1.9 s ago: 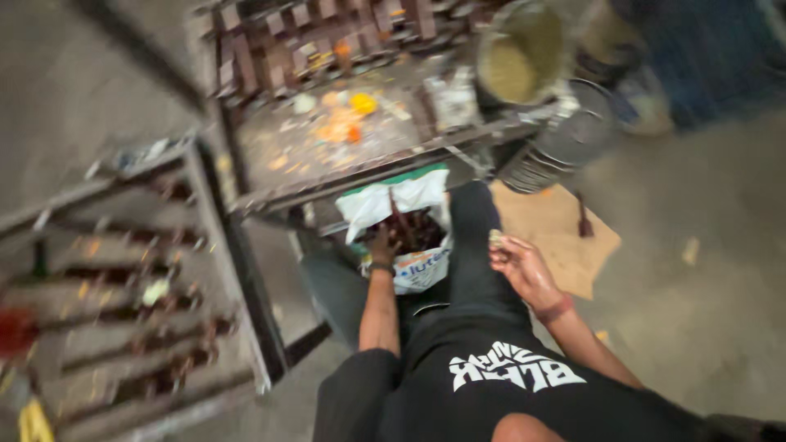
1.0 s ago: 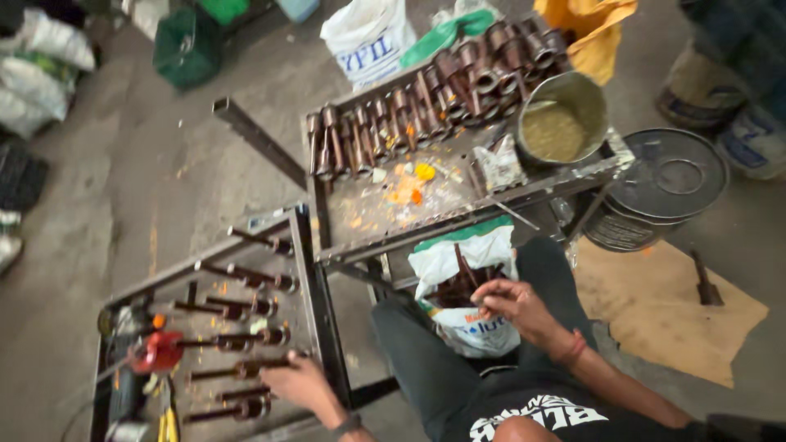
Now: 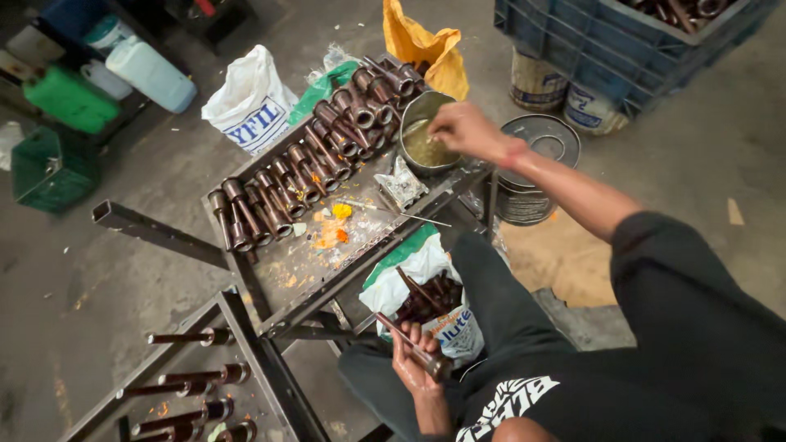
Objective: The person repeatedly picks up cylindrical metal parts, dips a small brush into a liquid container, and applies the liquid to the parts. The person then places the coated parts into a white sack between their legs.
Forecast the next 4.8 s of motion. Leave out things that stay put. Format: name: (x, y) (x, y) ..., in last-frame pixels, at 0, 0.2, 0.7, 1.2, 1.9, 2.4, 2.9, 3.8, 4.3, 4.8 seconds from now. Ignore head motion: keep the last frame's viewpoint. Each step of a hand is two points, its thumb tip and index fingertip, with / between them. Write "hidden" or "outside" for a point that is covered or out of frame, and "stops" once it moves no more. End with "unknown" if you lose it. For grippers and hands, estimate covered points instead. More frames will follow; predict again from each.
small pale sponge swab: (434, 138) (432, 136) (429, 133) (420, 123) (418, 84) (426, 115) (433, 145) (412, 330) (425, 331) (444, 325)
brown metal part with cylindrical head and stem: (416, 350) (410, 367) (401, 376) (422, 349) (420, 348) (425, 350) (411, 339) (376, 331) (381, 325) (390, 321)
left hand: (391, 332)/(404, 331) (387, 349)/(398, 347) (377, 360)/(386, 357) (413, 328)/(416, 335) (413, 324)/(416, 333) (411, 321)/(416, 334) (394, 319)/(402, 327) (367, 315)/(367, 320) (374, 315)/(387, 311) (391, 305)/(393, 306)
right hand: (438, 135)/(430, 130) (421, 140)/(417, 139) (434, 131)/(423, 129) (429, 119)/(420, 117) (422, 74)/(419, 70) (434, 120)/(429, 117) (434, 149)/(428, 144) (415, 335)/(415, 336) (424, 328)/(424, 332) (445, 325)/(440, 326)

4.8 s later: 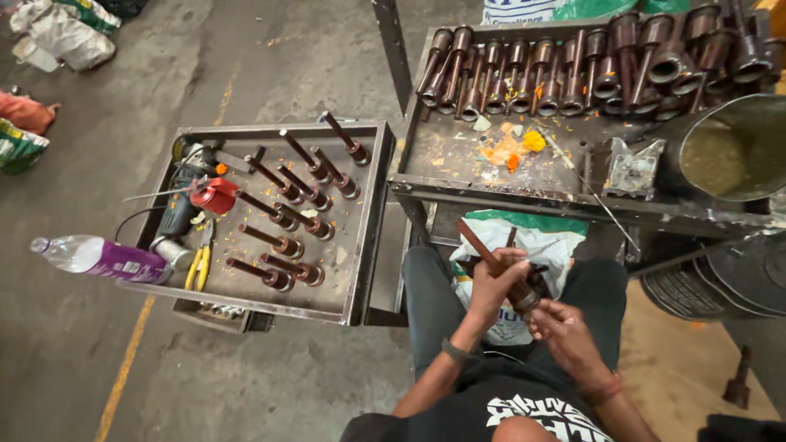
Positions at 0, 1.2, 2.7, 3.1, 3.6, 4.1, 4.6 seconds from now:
small pale sponge swab: (531, 314) hidden (520, 304) (529, 302) (540, 299) (551, 296) (515, 306)
left hand: (517, 263)/(517, 265) (506, 259)/(507, 277) (516, 271)/(510, 270) (520, 276)/(515, 274) (516, 278)/(515, 271) (518, 284)/(512, 269) (511, 276)/(501, 272)
right hand: (532, 315)/(527, 311) (535, 302)/(529, 297) (533, 304)/(524, 299) (543, 301)/(532, 293) (539, 321)/(525, 309) (557, 297)/(554, 290) (520, 306)/(519, 299)

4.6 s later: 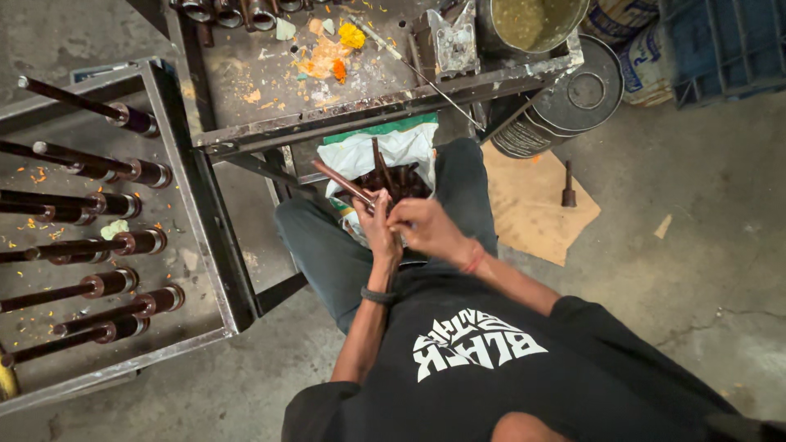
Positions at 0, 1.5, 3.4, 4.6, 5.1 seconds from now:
small pale sponge swab: (393, 226) (492, 203) hidden outside outside
brown metal part with cylindrical head and stem: (364, 198) (367, 171) hidden hidden hidden
left hand: (382, 194)/(371, 193) (382, 154)/(384, 155) unknown
right hand: (398, 224)/(394, 218) (496, 201)/(494, 198) outside outside outside

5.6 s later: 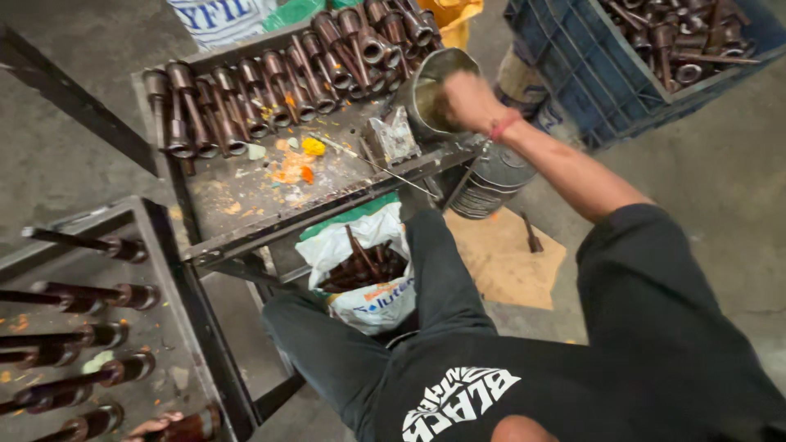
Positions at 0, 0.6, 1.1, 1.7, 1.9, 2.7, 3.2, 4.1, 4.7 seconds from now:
small pale sponge swab: (447, 81) (454, 99) (394, 254) hidden hidden (384, 277) (392, 271) (393, 292) (396, 278)
brown metal part with cylindrical head and stem: hidden (322, 324) (347, 277) (335, 279) (334, 276) (350, 266) (360, 267) (360, 279) (351, 284)
right hand: (448, 79)/(439, 72) (450, 92)/(446, 86) (397, 255)/(388, 246) (382, 285)/(374, 279) (379, 288)/(375, 285) (389, 281)/(385, 282) (393, 276)/(391, 278) (392, 291)/(391, 294) (408, 278)/(406, 278)

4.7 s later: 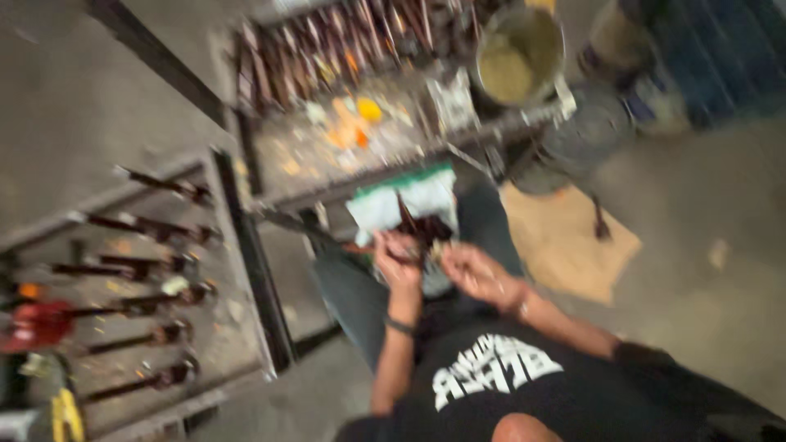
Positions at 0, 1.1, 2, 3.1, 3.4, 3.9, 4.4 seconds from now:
small pale sponge swab: (438, 250) (423, 257) (425, 258) (434, 231) (424, 241) stops
brown metal part with cylindrical head and stem: (393, 250) (386, 255) (386, 231) (395, 230) (387, 231) (386, 244) (388, 245)
left hand: (376, 233)/(385, 244) (385, 230)/(393, 246) (415, 226)/(391, 222) (416, 239)/(395, 224) (417, 239)/(391, 228) (416, 236)/(391, 236) (414, 234)/(393, 238)
right hand: (451, 252)/(448, 252) (428, 261)/(424, 255) (428, 257)/(426, 250) (431, 230)/(431, 227) (430, 244)/(426, 238) (432, 245)/(423, 239) (432, 239)/(424, 233)

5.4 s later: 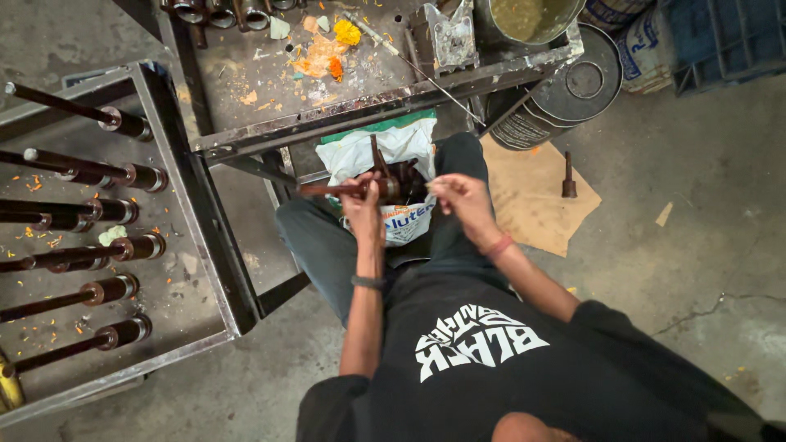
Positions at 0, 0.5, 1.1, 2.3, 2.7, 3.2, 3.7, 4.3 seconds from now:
small pale sponge swab: (434, 187) (491, 190) (475, 175) hidden outside outside outside (541, 2)
brown metal part with cylindrical head and stem: (93, 343) (93, 343) (93, 343) (213, 281) (297, 252) (373, 227) stops
left hand: (372, 178)/(358, 175) (368, 162)/(366, 165) (301, 198)/(286, 193) (238, 254)/(231, 253) (299, 245)/(303, 240) (376, 215)/(386, 217) (374, 212)/(385, 216) (376, 214)/(378, 213)
right hand: (436, 189)/(431, 185) (496, 191)/(493, 187) (480, 177)/(476, 171) outside outside outside outside (544, 11)/outside

